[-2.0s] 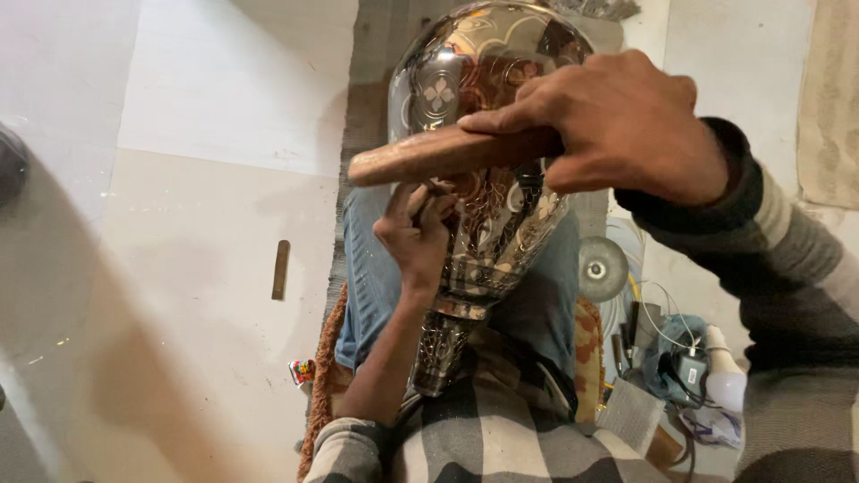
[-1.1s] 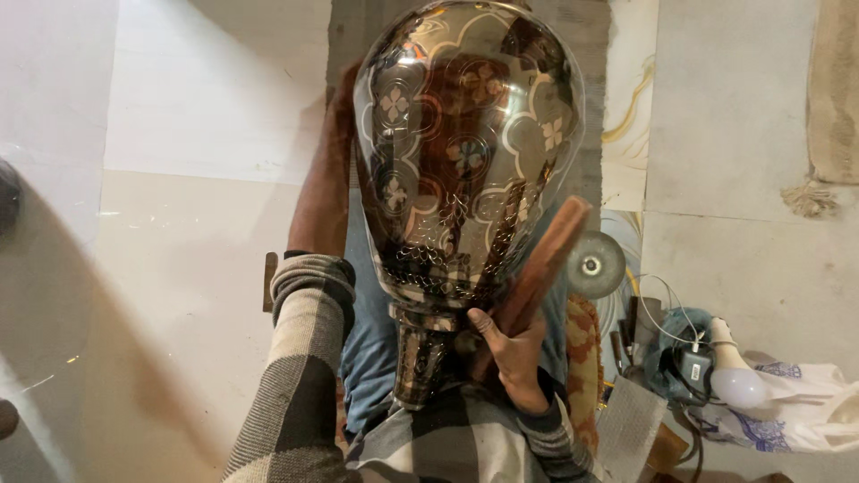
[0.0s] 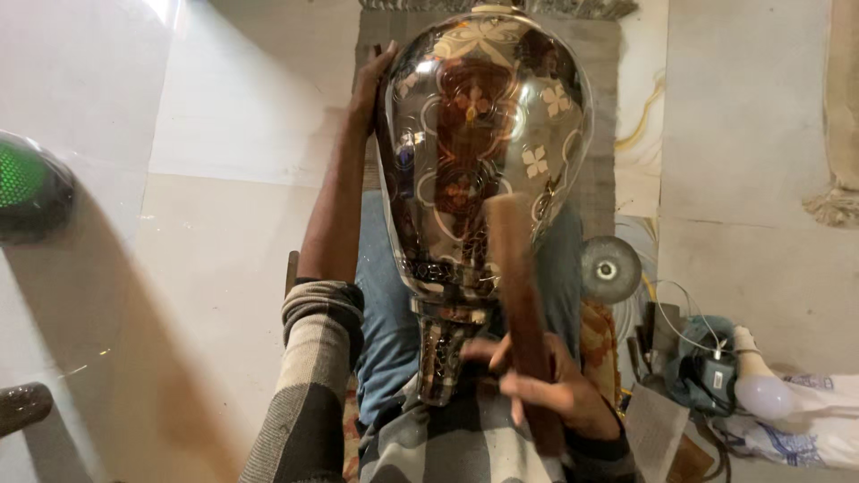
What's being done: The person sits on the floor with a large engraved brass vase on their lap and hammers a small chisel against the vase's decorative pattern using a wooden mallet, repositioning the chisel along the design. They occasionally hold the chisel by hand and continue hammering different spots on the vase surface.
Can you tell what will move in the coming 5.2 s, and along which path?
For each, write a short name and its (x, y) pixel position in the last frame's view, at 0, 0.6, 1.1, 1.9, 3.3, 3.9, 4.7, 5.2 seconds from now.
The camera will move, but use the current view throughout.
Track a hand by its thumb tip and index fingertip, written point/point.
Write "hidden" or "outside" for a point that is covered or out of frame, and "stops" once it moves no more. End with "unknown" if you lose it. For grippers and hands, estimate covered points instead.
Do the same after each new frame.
large engraved brass vase: (479, 168) (477, 168) (470, 169) (476, 171) (481, 168) (480, 176) (482, 186) (479, 188)
flat wooden mallet stick: (525, 329) (557, 273) (551, 275) (568, 300) (501, 332) stops
small chisel: (378, 60) hidden hidden (348, 126) (527, 203) (529, 203) (538, 211) (541, 225)
left hand: (394, 37)/(415, 49) (396, 68)/(414, 77) (395, 58)/(416, 72) (360, 131)/(340, 102) (411, 279)/(406, 265) (413, 287)/(408, 266) stops
right hand: (508, 373)/(494, 356) (514, 300)/(527, 300) (499, 296)/(516, 289) (546, 324)/(559, 306) (506, 207)/(502, 200) (497, 208)/(512, 202) (510, 213)/(524, 211) (516, 219)/(524, 221)

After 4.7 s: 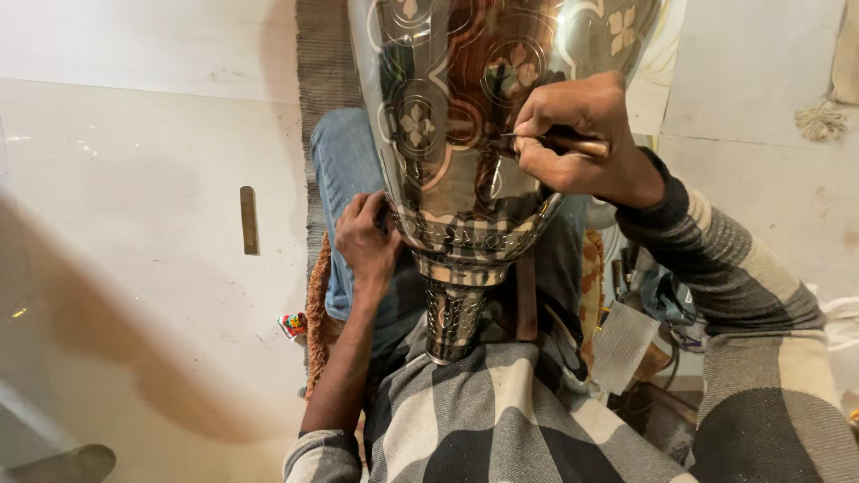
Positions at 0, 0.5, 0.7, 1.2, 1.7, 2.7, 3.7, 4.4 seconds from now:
large engraved brass vase: (490, 107) (483, 111) (481, 111) (477, 112) stops
small chisel: (557, 142) (557, 158) (559, 163) (554, 171) (554, 187) (545, 221) (521, 249) (526, 242)
right hand: (523, 143)/(540, 141) (527, 150)/(538, 152) (528, 156)/(543, 160) (521, 164)/(540, 166) (524, 173)/(534, 173) (522, 194)/(531, 212) (500, 225)/(512, 237) (502, 214)/(511, 224)

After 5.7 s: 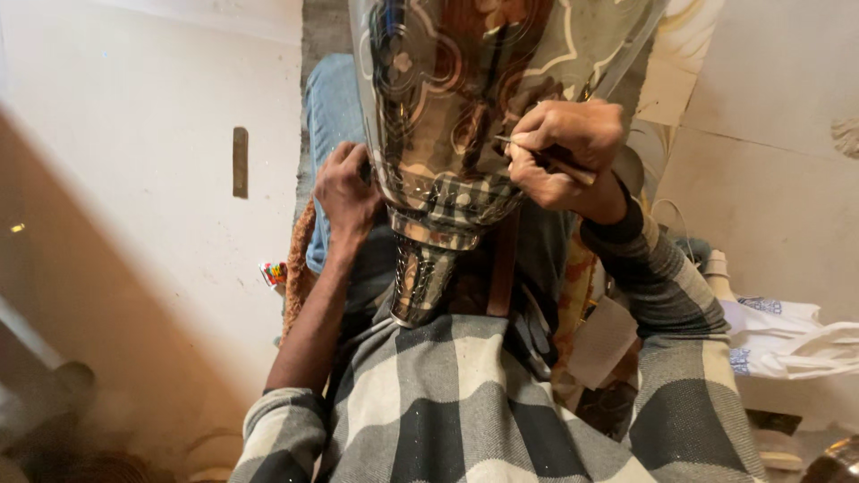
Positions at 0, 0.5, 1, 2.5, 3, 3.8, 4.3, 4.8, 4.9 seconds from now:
large engraved brass vase: (476, 81) (476, 85) (463, 91) (454, 91) (455, 59) (517, 64) (539, 93) stops
small chisel: (548, 158) (554, 165) (544, 164) (548, 178) (564, 143) (540, 156) (562, 178) (558, 191) (546, 198)
left hand: (380, 163)/(368, 157) (382, 158)/(370, 152) (377, 160)/(360, 151) (374, 158)/(355, 152) (373, 153)/(354, 147) (409, 17)/(415, 0) (414, 27)/(424, 21) (423, 32)/(425, 22) (420, 31)/(426, 18)
right hand: (512, 143)/(530, 142) (519, 152)/(537, 151) (513, 155)/(530, 155) (517, 178)/(532, 174) (537, 118)/(546, 122) (524, 121)/(528, 123) (552, 144)/(555, 154) (548, 154)/(552, 166) (534, 166)/(541, 175)

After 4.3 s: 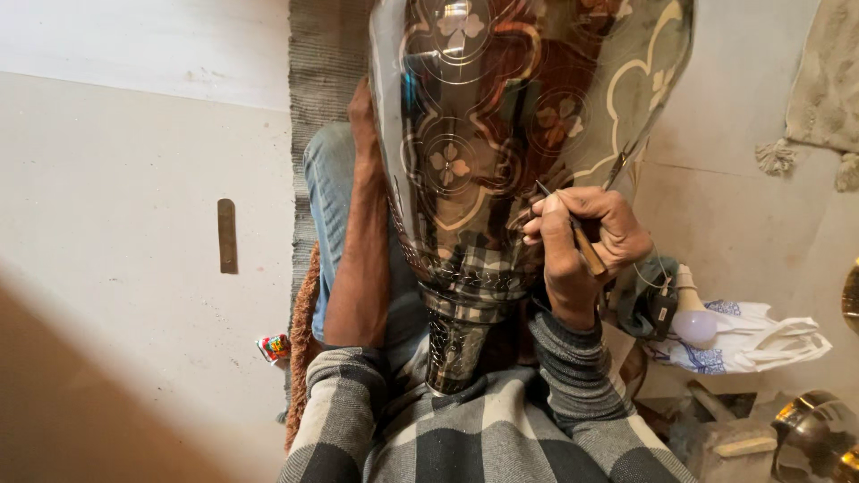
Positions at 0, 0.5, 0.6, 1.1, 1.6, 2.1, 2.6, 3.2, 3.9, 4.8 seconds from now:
large engraved brass vase: (513, 134) (515, 138) (516, 137) (521, 136) (529, 128) (532, 125) (535, 123) (533, 116) (529, 116) (526, 109)
small chisel: (573, 231) (570, 242) (562, 251) (556, 255) (563, 255) (562, 256) (567, 251) (571, 247) (571, 245) (542, 242)
left hand: (388, 78)/(396, 71) (396, 82)/(397, 73) (393, 82)/(397, 68) (391, 74)/(403, 66) (403, 79)/(407, 63) (413, 78)/(405, 61) (406, 71)/(406, 52) (391, 53)/(401, 47) (398, 58)/(404, 52) (388, 57)/(407, 49)
right hand: (560, 200)/(562, 208) (557, 209)/(561, 220) (546, 222)/(554, 230) (537, 224)/(546, 234) (548, 216)/(557, 227) (531, 233)/(539, 240) (533, 236)/(544, 240) (540, 233)/(550, 232) (540, 236)/(564, 234) (523, 212)/(528, 218)

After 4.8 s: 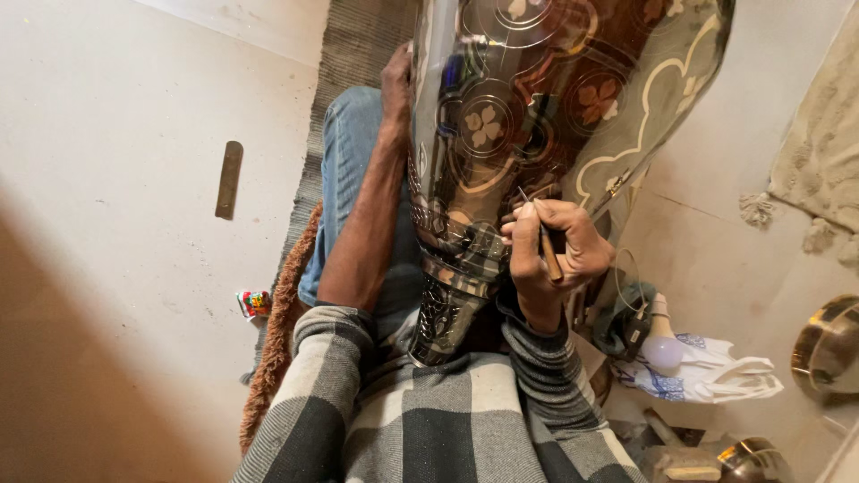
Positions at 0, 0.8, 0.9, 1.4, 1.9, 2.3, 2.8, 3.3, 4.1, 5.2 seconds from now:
large engraved brass vase: (544, 114) (554, 101) (555, 102) (559, 101) (561, 102) (555, 103) (544, 115) stops
flat wooden mallet stick: hidden hidden hidden hidden hidden hidden hidden (505, 317) (549, 233) (575, 212)
small chisel: (542, 237) (536, 242) (540, 242) (529, 250) (508, 258) (497, 254) (515, 259) (503, 281) (472, 50) (487, 60)
left hand: (416, 42)/(436, 39) (424, 39)/(444, 36) (433, 41)/(448, 34) (440, 40)/(450, 32) (436, 34)/(448, 36) (429, 37)/(448, 38) (386, 157)/(387, 133) (507, 285)/(528, 271) (483, 71)/(480, 12) (480, 94)/(494, 25)
right hand: (529, 205)/(533, 213) (518, 218)/(529, 226) (525, 214)/(531, 220) (516, 215)/(530, 230) (491, 228)/(502, 234) (479, 229)/(488, 226) (486, 235)/(489, 222) (495, 291)/(490, 268) (512, 262)/(530, 243) (531, 244)/(575, 208)

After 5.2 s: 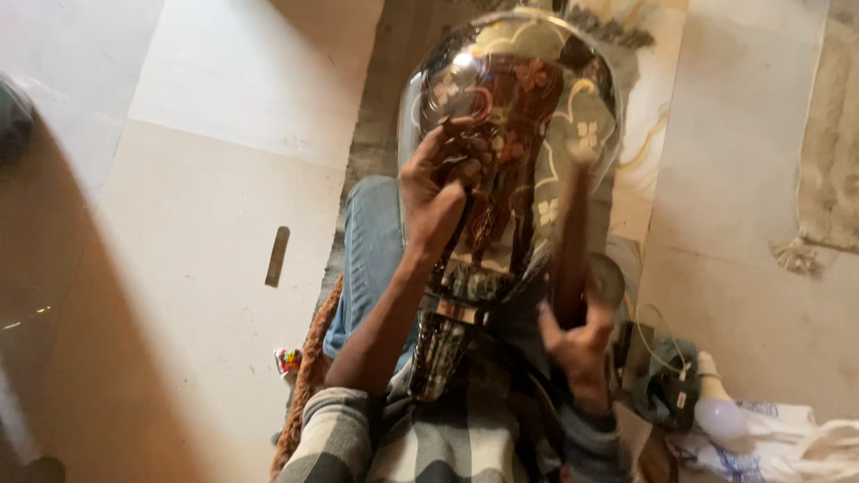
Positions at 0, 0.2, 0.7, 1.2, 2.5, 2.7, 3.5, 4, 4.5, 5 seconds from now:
flat wooden mallet stick: (570, 262) (578, 208) (549, 112) (593, 102) (549, 130) (555, 119) (514, 101) (518, 113) (541, 121) (577, 148)
small chisel: (466, 145) (468, 145) (473, 146) (495, 147) (493, 161) (476, 145) (481, 149) (485, 153) (505, 155) (520, 153)
left hand: (465, 170)/(466, 120) (465, 177)/(468, 119) (473, 165)/(472, 117) (475, 163)/(495, 121) (475, 166)/(497, 132) (468, 157)/(474, 119) (470, 170)/(467, 125) (469, 165)/(484, 123) (486, 166)/(509, 131) (504, 171)/(535, 143)
right hand: (540, 299)/(574, 260) (557, 277)/(579, 231) (595, 176)/(576, 91) (604, 158)/(582, 75) (601, 174)/(585, 92) (607, 186)/(588, 102) (566, 151)/(499, 71) (598, 147)/(534, 78) (598, 166)/(572, 85) (607, 209)/(617, 129)

